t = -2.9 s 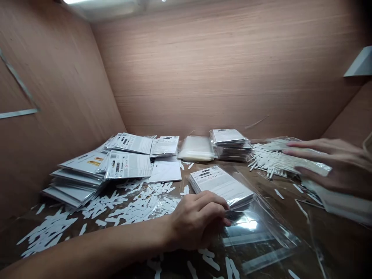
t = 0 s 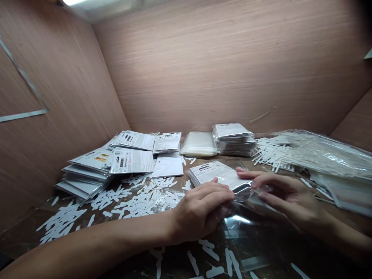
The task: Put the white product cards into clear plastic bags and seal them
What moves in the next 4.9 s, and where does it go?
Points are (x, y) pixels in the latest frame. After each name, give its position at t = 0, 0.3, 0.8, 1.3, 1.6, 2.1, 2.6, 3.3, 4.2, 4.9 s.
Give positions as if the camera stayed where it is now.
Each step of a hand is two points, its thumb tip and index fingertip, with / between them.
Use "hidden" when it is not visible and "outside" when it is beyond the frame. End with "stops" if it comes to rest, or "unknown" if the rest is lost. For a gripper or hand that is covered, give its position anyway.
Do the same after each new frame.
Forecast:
bagged stack of white cards: (221, 180) (222, 182) (229, 181) (230, 181) (233, 182) (227, 182) (223, 175) (227, 173) (227, 170) (228, 183)
left hand: (228, 208)/(240, 200) (227, 212)/(242, 200) (219, 189)/(226, 192) (218, 215)/(236, 213) (218, 219)/(238, 219) (220, 191)/(221, 195) (221, 216)/(233, 201) (218, 201)/(237, 200) (218, 190)/(232, 183) (212, 187)/(210, 203)
right hand: (258, 196)/(253, 190) (256, 196)/(251, 193) (260, 187)/(251, 177) (262, 205)/(257, 205) (272, 198)/(271, 197) (253, 172)/(251, 178) (262, 185)/(256, 185) (278, 202)/(262, 180) (251, 186)/(252, 181) (253, 183)/(248, 182)

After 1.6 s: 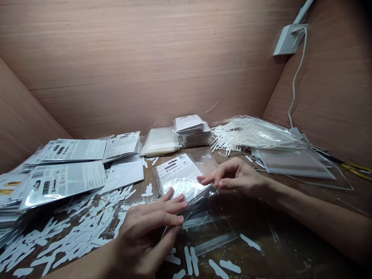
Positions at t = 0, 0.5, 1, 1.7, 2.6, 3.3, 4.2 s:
bagged stack of white cards: (184, 181) (182, 181) (176, 176) (179, 173) (176, 170) (181, 183) (178, 187)
left hand: (172, 227)/(187, 223) (175, 194)/(177, 197) (176, 221)/(183, 204) (173, 205)/(188, 200) (170, 194)/(178, 185) (164, 192)/(163, 212) (161, 196)/(164, 201)
right hand: (218, 188)/(218, 187) (205, 165)/(205, 170) (212, 175)/(207, 177) (228, 186)/(212, 171) (200, 181)/(200, 176) (205, 175)/(202, 175) (203, 191)/(210, 193)

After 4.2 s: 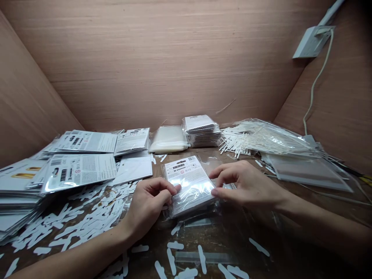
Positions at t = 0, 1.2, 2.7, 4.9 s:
bagged stack of white cards: (188, 184) (185, 181) hidden (177, 136)
bunch of sleeved product cards: (80, 172) (80, 172) (74, 178) (45, 178)
left hand: (171, 192)/(174, 197) (167, 196)/(172, 187) (75, 193)/(91, 182) (75, 181)/(49, 172)
right hand: (214, 191)/(220, 193) (206, 183)/(206, 178) unknown

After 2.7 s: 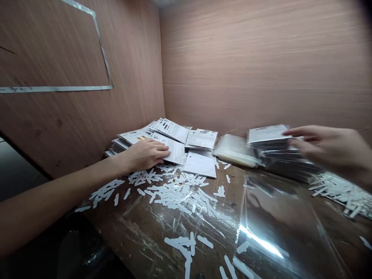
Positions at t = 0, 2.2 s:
bunch of sleeved product cards: (163, 150) (151, 143)
left hand: (165, 161)/(173, 157) (165, 152)/(155, 140)

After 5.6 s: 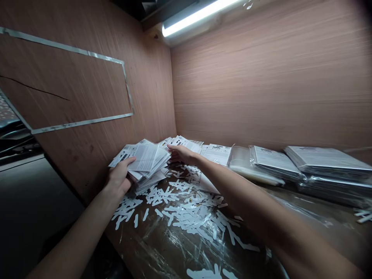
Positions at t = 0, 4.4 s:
bunch of sleeved product cards: (148, 160) (324, 249)
right hand: (166, 148)/(164, 150) outside

